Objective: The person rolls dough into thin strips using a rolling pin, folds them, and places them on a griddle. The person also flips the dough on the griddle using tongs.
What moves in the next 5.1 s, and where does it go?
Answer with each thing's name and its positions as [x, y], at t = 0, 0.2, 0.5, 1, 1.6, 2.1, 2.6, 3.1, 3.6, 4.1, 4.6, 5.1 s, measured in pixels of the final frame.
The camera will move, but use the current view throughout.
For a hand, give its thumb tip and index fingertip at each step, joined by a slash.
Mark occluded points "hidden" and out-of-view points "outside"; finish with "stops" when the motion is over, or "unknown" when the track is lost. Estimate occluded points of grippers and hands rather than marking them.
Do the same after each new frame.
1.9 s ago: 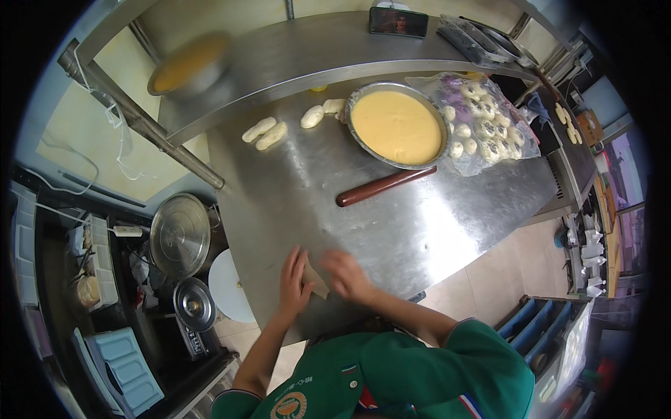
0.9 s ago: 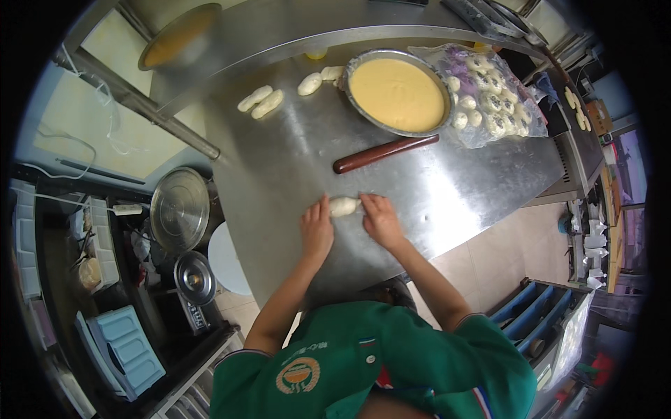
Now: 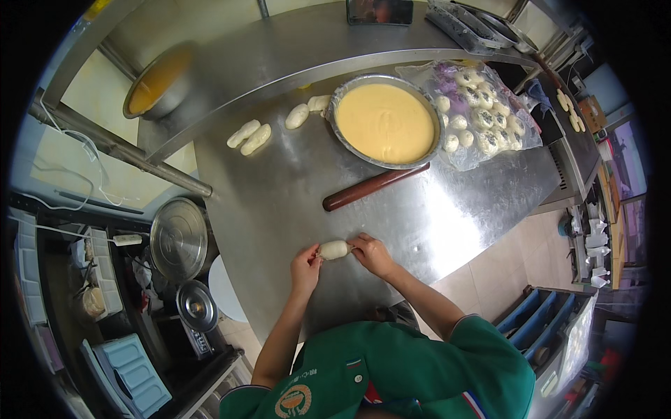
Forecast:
white dough piece shaped into a ball: [333, 249] [336, 248] [337, 247] [342, 251] [348, 267] [338, 261] [339, 259] [339, 265] [362, 275] [344, 252] [328, 265] [342, 248]
left hand: [319, 256]/[318, 246] [318, 254]/[317, 251] [319, 252]/[321, 250] [335, 253]/[338, 252] [344, 272]/[343, 261] [343, 269]/[333, 263] [342, 264]/[334, 251] [336, 260]/[337, 253] [353, 267]/[361, 251] [328, 255]/[337, 230] [317, 254]/[329, 249] [332, 272]/[331, 256]
right hand: [355, 249]/[348, 243] [355, 251]/[352, 245] [354, 245]/[351, 244] [349, 252]/[346, 250] [358, 266]/[353, 262] [344, 268]/[344, 264] [345, 268]/[342, 264] [361, 257]/[352, 256] [366, 244]/[349, 249] [344, 251]/[337, 254] [327, 288]/[323, 273] [348, 263]/[346, 243]

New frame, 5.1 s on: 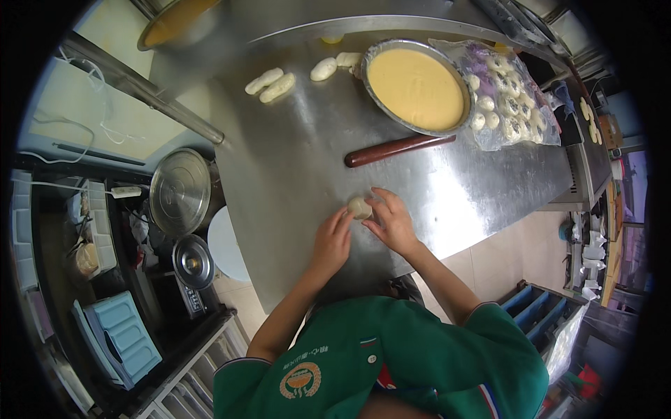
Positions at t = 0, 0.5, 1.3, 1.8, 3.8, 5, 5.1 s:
white dough piece shaped into a ball: [360, 207] [354, 206] hidden hidden hidden [470, 64] [470, 64]
white dough piece shaped into a strip: [324, 69] [324, 69] [324, 69] [324, 69] hidden [346, 221] [343, 217]
clear plastic sheet: [503, 96] [503, 96] [506, 98] [524, 83] [505, 97] stops
large metal bowl of yellow paste: [416, 89] [416, 89] [416, 89] [416, 89] [413, 95] [393, 78] [395, 79]
left hand: [346, 231]/[347, 214] [343, 210]/[348, 195] [484, 128]/[482, 127] [540, 108]/[545, 87] [324, 29]/[321, 27] [348, 233]/[341, 219] [345, 227]/[338, 213]
right hand: [364, 223]/[366, 201] [357, 221]/[355, 201] [455, 181]/[449, 164] [444, 58]/[450, 57] [461, 136]/[460, 127] [396, 128]/[396, 121] [395, 126]/[395, 119]

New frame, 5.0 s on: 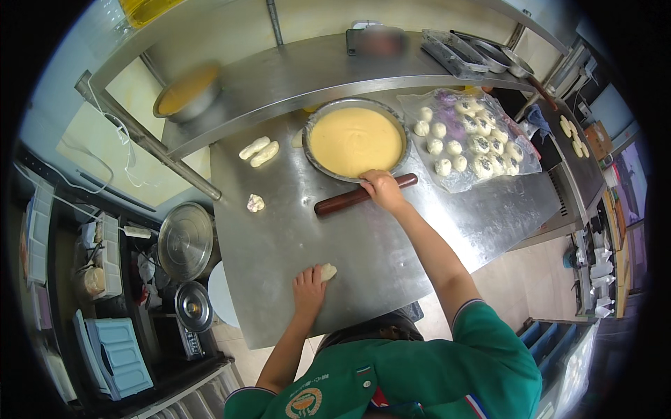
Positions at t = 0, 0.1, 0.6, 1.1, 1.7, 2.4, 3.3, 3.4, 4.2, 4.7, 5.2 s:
white dough piece shaped into a strip: [326, 272] [324, 269] [310, 253] [367, 264] [372, 265] [373, 261] [334, 263] [331, 266] [352, 267] [360, 266] [351, 267]
left hand: [325, 281]/[318, 268] [323, 277]/[315, 264] [314, 261]/[306, 254] [355, 274]/[356, 259] [361, 284]/[356, 259] [366, 271]/[357, 243] [295, 282]/[291, 271] [289, 277]/[278, 262] [385, 295]/[377, 258] [429, 276]/[420, 244] [341, 289]/[331, 257]
right hand: [363, 185]/[363, 179] [362, 183]/[361, 177] [352, 298]/[341, 276] [387, 272]/[377, 256] [382, 284]/[381, 257] [382, 264]/[386, 236] [373, 262]/[372, 257] [370, 260]/[365, 255] [409, 262]/[406, 257] [423, 251]/[423, 243] [403, 239]/[389, 246]

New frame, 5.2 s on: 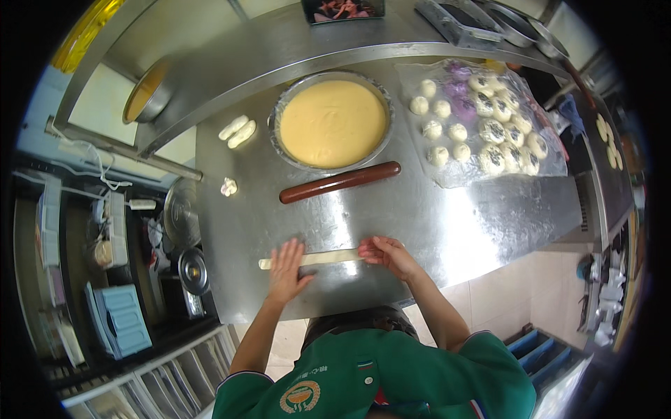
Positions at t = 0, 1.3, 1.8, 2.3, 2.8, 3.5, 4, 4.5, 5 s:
white dough piece shaped into a strip: [320, 258] [329, 246] [329, 246] hidden hidden hidden hidden hidden hidden
metal tongs: hidden hidden hidden hidden [637, 249] [637, 249] [634, 246] [640, 244] [632, 194]
left hand: [311, 277]/[300, 245] [355, 267]/[358, 245] [469, 312]/[484, 295] [566, 300]/[572, 294] [597, 296]/[594, 298] [614, 253]/[612, 253] [585, 272]/[582, 273] [581, 283]/[575, 287] [582, 237]/[577, 241]
right hand: [378, 236]/[363, 240] [398, 294]/[438, 271] [485, 355]/[490, 352] [514, 353]/[513, 354] [606, 301]/[611, 296] [626, 268]/[629, 267] [631, 248]/[632, 254] [638, 242]/[635, 242] [633, 196]/[630, 198]

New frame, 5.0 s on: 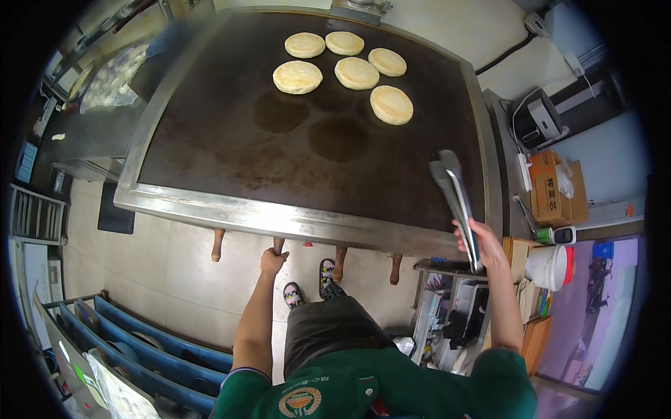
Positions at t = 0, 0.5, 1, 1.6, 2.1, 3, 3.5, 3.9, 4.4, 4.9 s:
metal tongs: [459, 209] [409, 138] [316, 294] [357, 268] [313, 114] [403, 258] [393, 123] [415, 85] [429, 206] [365, 267]
wire oven rack with wooden handle: [278, 245] [278, 248] [270, 293] [280, 300] [281, 304] [276, 266] [275, 261] [275, 258] stops
wire oven rack with wooden handle: [340, 262] [340, 262] [340, 262] [340, 262] [340, 262] [340, 262] [340, 262] [340, 262] [339, 261] [320, 301]
round flatbread: [391, 105] [378, 121] [278, 278] [271, 239] [271, 239] hidden hidden hidden hidden hidden
round flatbread: [297, 76] [297, 76] [297, 76] [297, 76] [280, 76] hidden hidden hidden hidden hidden
round flatbread: [356, 73] [356, 73] [356, 73] [356, 73] [356, 73] [356, 73] [352, 97] [360, 162] stops
round flatbread: [387, 62] [387, 62] [387, 62] [387, 62] [387, 62] [387, 62] [387, 62] [392, 61] [405, 191] [344, 245]
left hand: [287, 253]/[280, 255] [285, 269]/[279, 273] [276, 363]/[272, 367] [279, 380]/[277, 384] [274, 383]/[273, 387] [283, 314]/[278, 319] [285, 263]/[277, 266] [284, 258]/[271, 251] [342, 274]/[334, 279] [324, 377]/[320, 381]
right hand: [469, 217]/[456, 222] [436, 163]/[438, 146] [334, 304]/[330, 304] [380, 284]/[371, 280] [317, 119]/[312, 123] [428, 276]/[420, 282] [407, 129]/[407, 138] [417, 83]/[413, 92] [445, 230]/[434, 229] [371, 270]/[369, 274]

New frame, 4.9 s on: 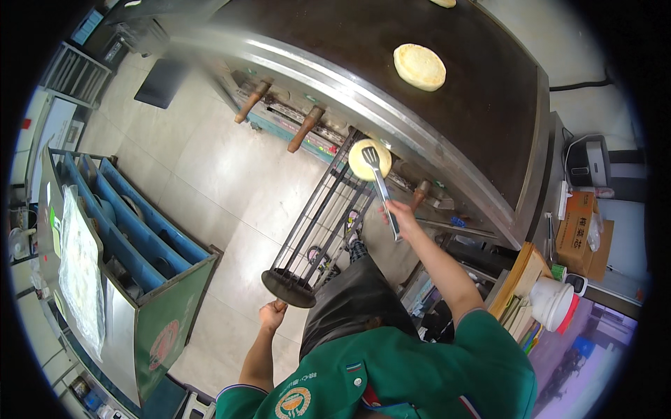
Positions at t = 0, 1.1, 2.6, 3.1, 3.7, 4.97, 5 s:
metal tongs: [382, 192] [387, 200] [436, 30] [449, 17] [301, 127] [298, 37] [291, 46]
wire oven rack with wooden handle: [320, 215] [328, 209] [368, 168] [343, 152] stops
wire oven rack with wooden handle: [251, 103] [251, 103] [251, 103] [251, 103] [257, 112] [237, 158] [239, 157]
round flatbread: [419, 66] [371, 170] hidden hidden hidden hidden hidden
round flatbread: [443, 2] [443, 2] [443, 2] outside [273, 102] [236, 73] [236, 73]
round flatbread: outside outside outside outside outside [328, 26] [324, 33]
left hand: [287, 304]/[280, 308] [303, 281]/[296, 284] [384, 190]/[372, 194] [265, 142]/[243, 130] [254, 152]/[248, 155] [210, 237]/[205, 238] [211, 236]/[206, 237]
right hand: [386, 202]/[381, 206] [393, 215]/[389, 219] [448, 34]/[437, 41] [453, 21]/[448, 23] [314, 146]/[310, 153] [302, 49]/[298, 60] [295, 59]/[291, 70]

